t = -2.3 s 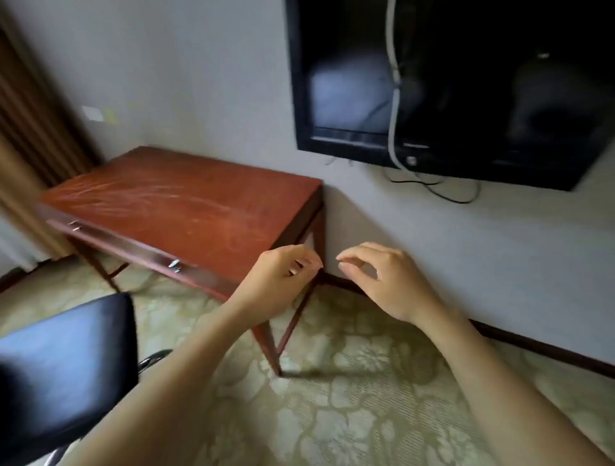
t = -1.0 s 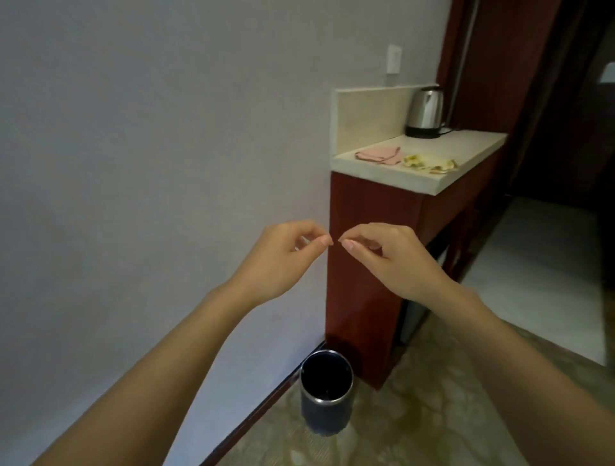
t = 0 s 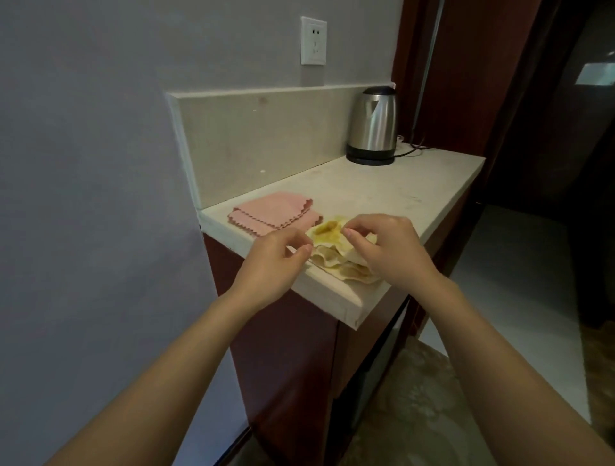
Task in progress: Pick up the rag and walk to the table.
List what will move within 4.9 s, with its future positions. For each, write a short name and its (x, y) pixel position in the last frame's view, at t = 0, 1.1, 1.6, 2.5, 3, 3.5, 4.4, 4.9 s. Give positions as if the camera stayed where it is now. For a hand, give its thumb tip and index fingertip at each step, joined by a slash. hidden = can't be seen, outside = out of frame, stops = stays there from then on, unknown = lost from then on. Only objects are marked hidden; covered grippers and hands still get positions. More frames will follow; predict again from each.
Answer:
left hand: (309, 240)/(315, 241) (322, 225)/(307, 240) (295, 228)/(292, 227) unknown
right hand: (343, 227)/(338, 227) (327, 217)/(324, 213) (307, 206)/(303, 189) unknown

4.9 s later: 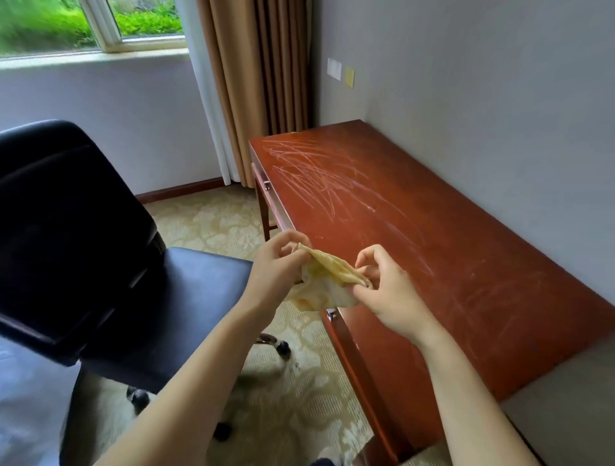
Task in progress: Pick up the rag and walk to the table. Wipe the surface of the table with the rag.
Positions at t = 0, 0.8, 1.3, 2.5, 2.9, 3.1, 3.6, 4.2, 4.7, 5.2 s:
yellow rag: (323, 281) (360, 230) (374, 261) (442, 373) (400, 385) (418, 361) (368, 344) (481, 358) (415, 388) (457, 363)
left hand: (305, 262)/(314, 253) (376, 202)/(381, 212) (390, 232)/(402, 243) (374, 323)/(379, 326) (361, 335)/(368, 338) (349, 333)/(358, 337) (334, 324)/(336, 325) (378, 360)/(379, 331) (389, 352)/(390, 321) (402, 329)/(404, 320)
right hand: (350, 288)/(356, 271) (413, 221)/(450, 210) (351, 256)/(371, 246) (423, 386)/(430, 366) (409, 417)/(391, 366) (412, 376)/(408, 340) (363, 362)/(356, 330) (475, 373)/(476, 344) (407, 416)/(404, 373) (470, 395)/(447, 346)

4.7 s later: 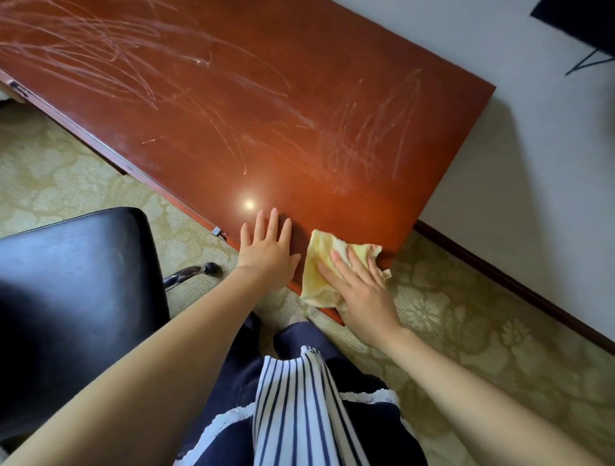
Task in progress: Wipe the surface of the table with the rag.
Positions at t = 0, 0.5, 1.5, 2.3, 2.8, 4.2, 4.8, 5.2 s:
yellow rag: (337, 268) (367, 219) (368, 227) (371, 193) (408, 191) (455, 126) (462, 98) (412, 184)
left hand: (300, 247)/(288, 212) (303, 216)/(302, 203) (318, 204)/(294, 177) (343, 209)/(301, 191) (358, 210)/(301, 189) stops
right hand: (339, 297)/(321, 261) (387, 242)/(353, 208) (402, 234)/(358, 224) (381, 219)/(360, 195) (442, 194)/(403, 187) (462, 145)/(447, 120) (450, 119)/(447, 96) (417, 209)/(398, 187)

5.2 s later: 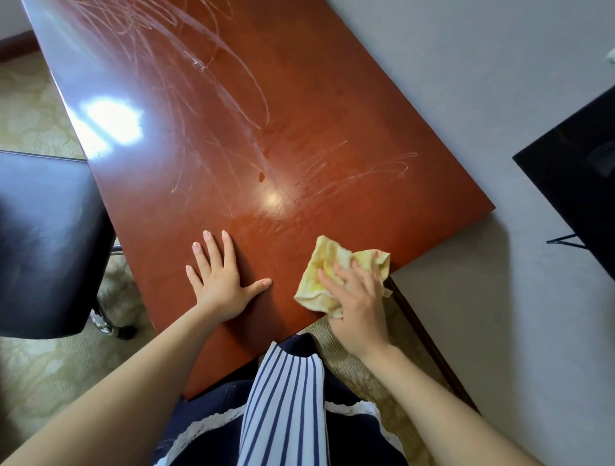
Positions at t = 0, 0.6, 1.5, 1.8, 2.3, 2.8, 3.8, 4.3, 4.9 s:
yellow rag: (338, 276) (380, 195) (305, 249) (375, 202) (428, 158) (311, 206) (465, 177) (359, 220) (301, 262)
left hand: (270, 277)/(220, 230) (271, 277)/(222, 230) (270, 278)/(220, 230) (270, 279)/(220, 231) (270, 278)/(220, 231) (269, 278)/(219, 230) (267, 277)/(219, 228) (271, 275)/(222, 226) (184, 271)/(136, 252)
right hand: (332, 305)/(320, 273) (387, 213)/(374, 184) (320, 267)/(290, 247) (391, 222)/(370, 195) (417, 162)/(415, 141) (299, 230)/(287, 213) (450, 190)/(458, 166) (338, 238)/(340, 205) (331, 275)/(288, 259)

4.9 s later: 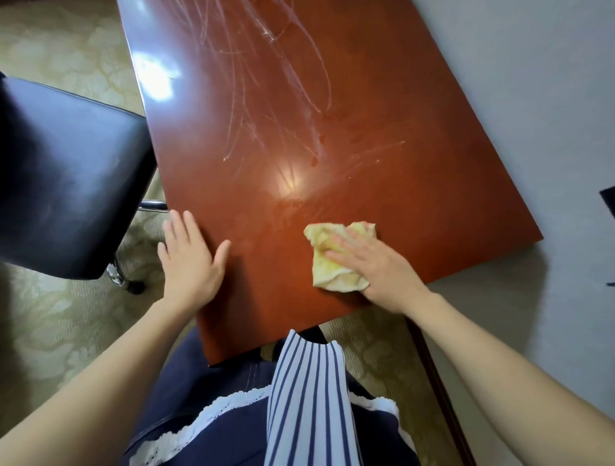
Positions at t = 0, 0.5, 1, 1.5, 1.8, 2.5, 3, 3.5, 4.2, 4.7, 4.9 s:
yellow rag: (339, 255) (337, 183) (267, 288) (288, 205) (255, 163) (245, 282) (266, 173) (196, 170) (307, 232) (351, 145) (313, 148)
left hand: (224, 241)/(181, 213) (193, 225)/(174, 237) (185, 218)/(176, 234) (174, 217)/(184, 228) (172, 217)/(182, 229) (149, 219)/(196, 221) (163, 220)/(193, 227) (165, 218)/(187, 230) (189, 202)/(166, 206) (272, 179)/(208, 150) (288, 190)/(211, 150)
right hand: (366, 274)/(327, 249) (312, 200)/(315, 170) (278, 309)/(250, 297) (308, 213)/(269, 201) (243, 179)/(233, 152) (271, 304)/(229, 297) (285, 187)/(252, 172) (194, 194)/(170, 174) (330, 252)/(292, 238) (332, 156)/(333, 132) (299, 166)/(293, 136)

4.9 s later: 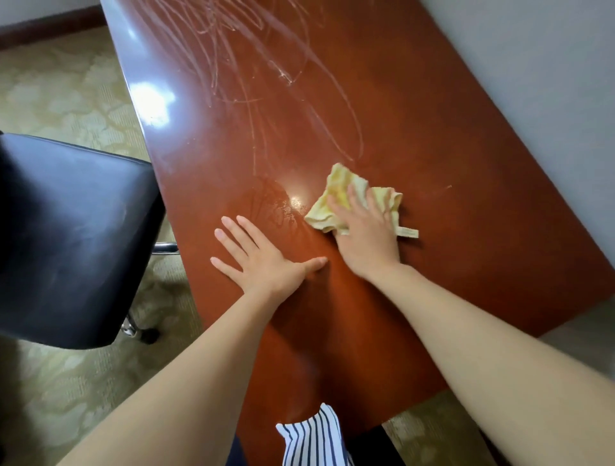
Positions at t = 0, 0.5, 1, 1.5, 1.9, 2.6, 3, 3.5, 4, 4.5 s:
yellow rag: (351, 204) (388, 271) (479, 191) (382, 229) (423, 289) (539, 193) (480, 163) (454, 244) (437, 293) (357, 277)
left hand: (326, 254)/(235, 216) (332, 261)/(238, 215) (335, 258)/(239, 213) (332, 261)/(241, 214) (377, 259)/(288, 211) (440, 286)/(398, 201) (441, 287)/(400, 200) (439, 283)/(400, 200) (370, 265)/(367, 213) (212, 219)/(188, 180)
right hand: (336, 225)/(326, 191) (389, 299)/(367, 267) (461, 202)/(464, 178) (366, 247)/(357, 220) (415, 320)/(405, 280) (516, 198)/(532, 172) (455, 179)/(459, 148) (441, 265)/(433, 241) (419, 315)/(415, 283) (330, 285)/(344, 255)

